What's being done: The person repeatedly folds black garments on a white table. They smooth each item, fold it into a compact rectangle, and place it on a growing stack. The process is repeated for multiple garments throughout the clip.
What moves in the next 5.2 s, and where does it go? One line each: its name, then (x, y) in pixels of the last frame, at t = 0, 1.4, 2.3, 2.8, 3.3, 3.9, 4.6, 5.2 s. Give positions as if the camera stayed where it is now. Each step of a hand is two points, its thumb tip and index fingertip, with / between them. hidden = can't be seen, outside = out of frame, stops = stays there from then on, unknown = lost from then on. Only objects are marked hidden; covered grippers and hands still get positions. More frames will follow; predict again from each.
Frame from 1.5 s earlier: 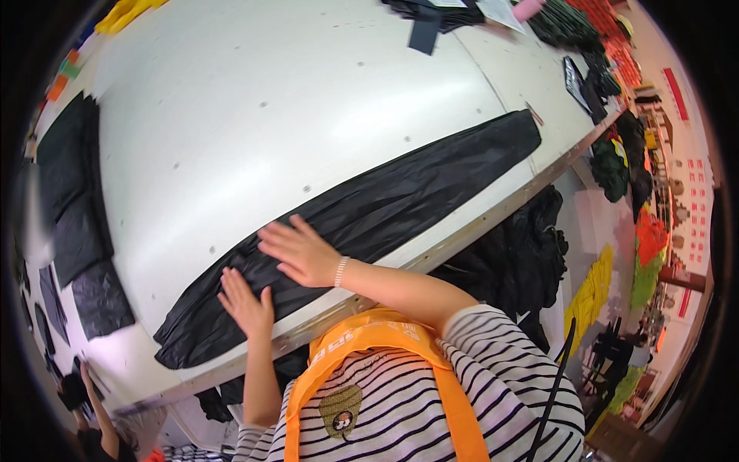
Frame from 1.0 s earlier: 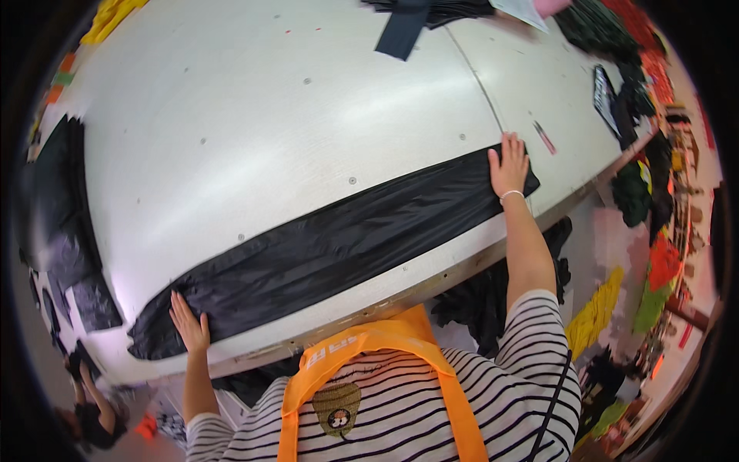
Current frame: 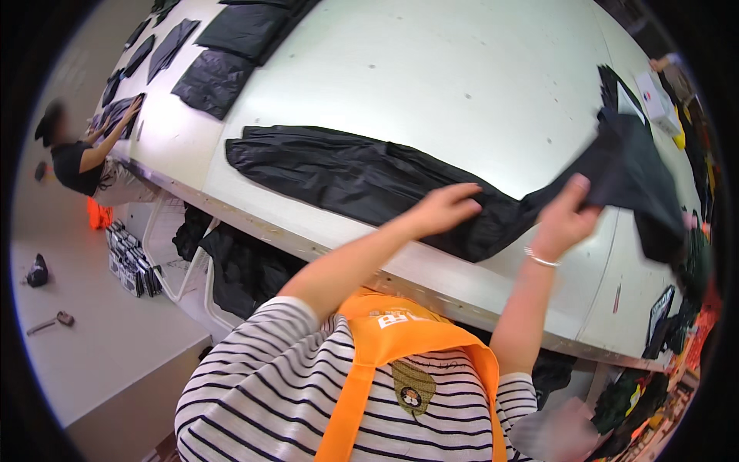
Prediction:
black pants: (427, 194) (342, 180) (344, 171) (356, 167) (389, 165) (415, 195) (428, 222) (216, 76)
left hand: (476, 205)/(478, 190) (242, 127)/(236, 130) (356, 163)/(359, 133) (370, 158)/(371, 135) (351, 189)/(371, 195) (391, 258)/(388, 252) (375, 181)/(368, 175) (163, 95)/(172, 95)
right hand: (582, 175)/(588, 173) (410, 204)/(423, 182) (423, 204)/(442, 192) (440, 219)/(444, 221) (428, 94)/(407, 111) (464, 204)/(474, 202) (475, 239)/(470, 236) (229, 60)/(231, 67)

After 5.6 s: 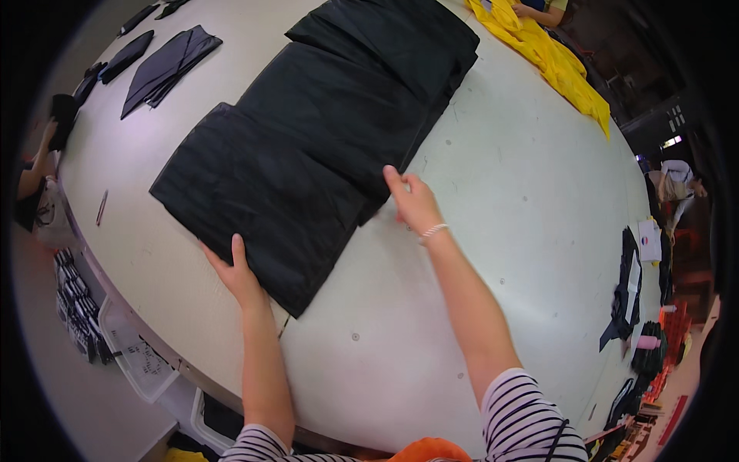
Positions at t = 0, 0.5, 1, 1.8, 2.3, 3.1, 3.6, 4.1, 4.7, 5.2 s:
black pants: hidden hidden hidden hidden hidden hidden hidden (511, 457) outside (623, 443)
left hand: (235, 236)/(208, 231) (241, 257)/(220, 250) (234, 259)/(216, 255) (224, 298)/(215, 288) (226, 270)/(212, 265) (424, 351)/(412, 331) (505, 452)/(525, 437) (517, 457)/(537, 443) outside/(543, 445) (545, 421)/(541, 422)
right hand: (387, 174)/(401, 180) (440, 91)/(448, 96) (398, 75)/(408, 68) (449, 32)/(448, 43) (458, 65)/(467, 70) (463, 426)/(483, 409) outside (510, 461)/outside outside (642, 454)/(645, 450)

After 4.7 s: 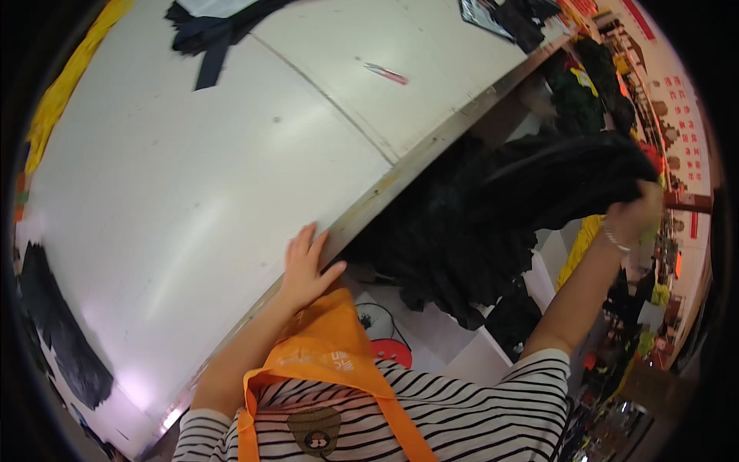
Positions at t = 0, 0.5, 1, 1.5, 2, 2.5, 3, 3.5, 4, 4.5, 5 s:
black pants: (548, 185) (60, 304) (166, 323) (157, 342) (177, 266) (151, 316) (142, 334) (129, 378) (124, 378) stops
pink thread snips: (387, 73) (387, 73) (387, 73) (387, 73) (387, 73) (278, 175) (180, 323) (148, 411) (138, 406) (143, 405) (145, 405)
left hand: (341, 266)/(323, 229) (115, 329)/(121, 328) (162, 414)/(161, 413) (168, 419)/(161, 416) (181, 423)/(182, 418) (179, 410)/(196, 406) (167, 406)/(167, 397) (160, 412)/(160, 404) (153, 409)/(154, 400) (155, 407)/(155, 400) (149, 411)/(149, 401)

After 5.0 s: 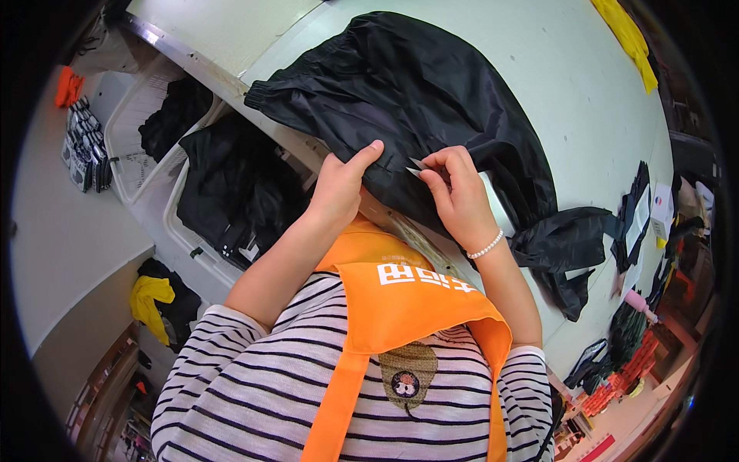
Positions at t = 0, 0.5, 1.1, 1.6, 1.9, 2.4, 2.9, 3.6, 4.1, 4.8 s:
black pants: (462, 127) (463, 127) (465, 126) (467, 127) (463, 123) (454, 121) (440, 146) (441, 178) (429, 172) (424, 204)
pink thread snips: (425, 169) (408, 165) (422, 156) (426, 160) (419, 153) (409, 147) (462, 163) (524, 188) (490, 143) hidden
left hand: (378, 144)/(378, 133) (382, 144)/(382, 138) (381, 149)/(383, 137) (381, 146)/(384, 135) (380, 147)/(381, 136) (368, 156)/(372, 144) (344, 110)/(334, 78) (401, 111)/(408, 106) (399, 126)/(406, 116) (312, 96)/(299, 66)
right hand: (425, 175)/(432, 166) (408, 169)/(416, 161) (414, 159)/(426, 151) (417, 161)/(428, 154) (411, 155)/(422, 147) (412, 150)/(420, 147) (511, 133)/(521, 128) (497, 174)/(495, 168) (460, 138)/(470, 124) (546, 268)/(551, 231)

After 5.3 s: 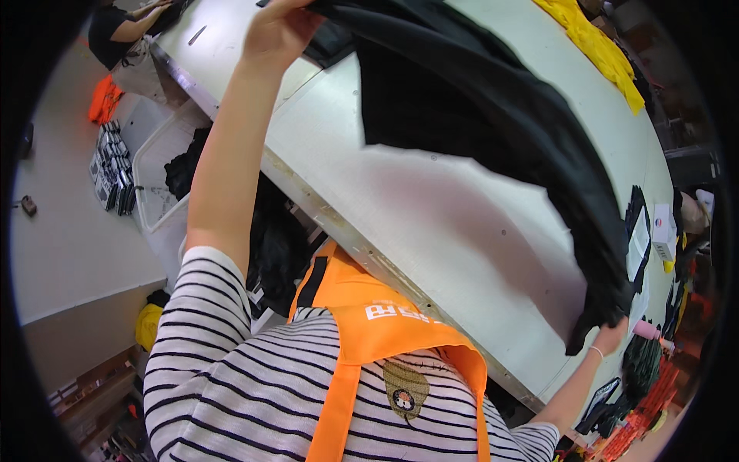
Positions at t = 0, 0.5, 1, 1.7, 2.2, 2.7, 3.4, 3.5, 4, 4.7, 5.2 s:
black pants: (497, 110) (417, 224) (420, 221) (435, 230) (480, 306) (492, 247) (511, 241) (538, 252) (571, 282) (493, 251) (465, 242)
pink thread snips: hidden hidden hidden (537, 315) (527, 353) (589, 348) (580, 361) stops
left hand: outside (285, 125)/(285, 110) (322, 152)/(326, 147) (262, 172)/(262, 173) (140, 102)/(159, 77) (401, 153)/(371, 128) (394, 184)/(372, 149) (377, 182)/(374, 144) (363, 187)/(390, 157) (377, 197)/(377, 162) (266, 181)/(273, 180)
right hand: (611, 323)/(623, 316) (564, 330)/(567, 316) (495, 284)/(498, 262) (540, 320)/(551, 293) (527, 352)/(532, 347) (584, 349)/(588, 346) (576, 350)/(575, 353) (613, 353)/(610, 353) (656, 346)/(658, 343) (569, 362)/(572, 361) (560, 402)/(559, 397)

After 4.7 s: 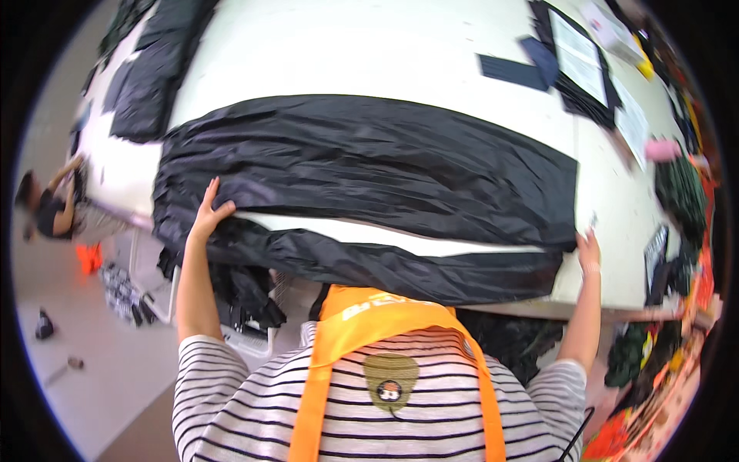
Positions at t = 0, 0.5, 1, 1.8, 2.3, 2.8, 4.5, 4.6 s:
black pants: (352, 173) (299, 189) (323, 198) (405, 199) (375, 214) (431, 158) (346, 166) (348, 170)
left hand: (227, 205)/(216, 179) (174, 244)/(182, 239) (178, 237)/(185, 233) (150, 223)/(156, 214) (130, 232)/(134, 225) (156, 117)/(170, 106) (195, 215)/(181, 195) (209, 221)/(195, 200)
right hand: (578, 233)/(584, 229) (584, 292)/(582, 286) (526, 315)/(525, 304) (595, 305)/(591, 293) (619, 294)/(615, 288) (628, 162)/(625, 172) (604, 243)/(608, 241) (598, 248)/(603, 246)

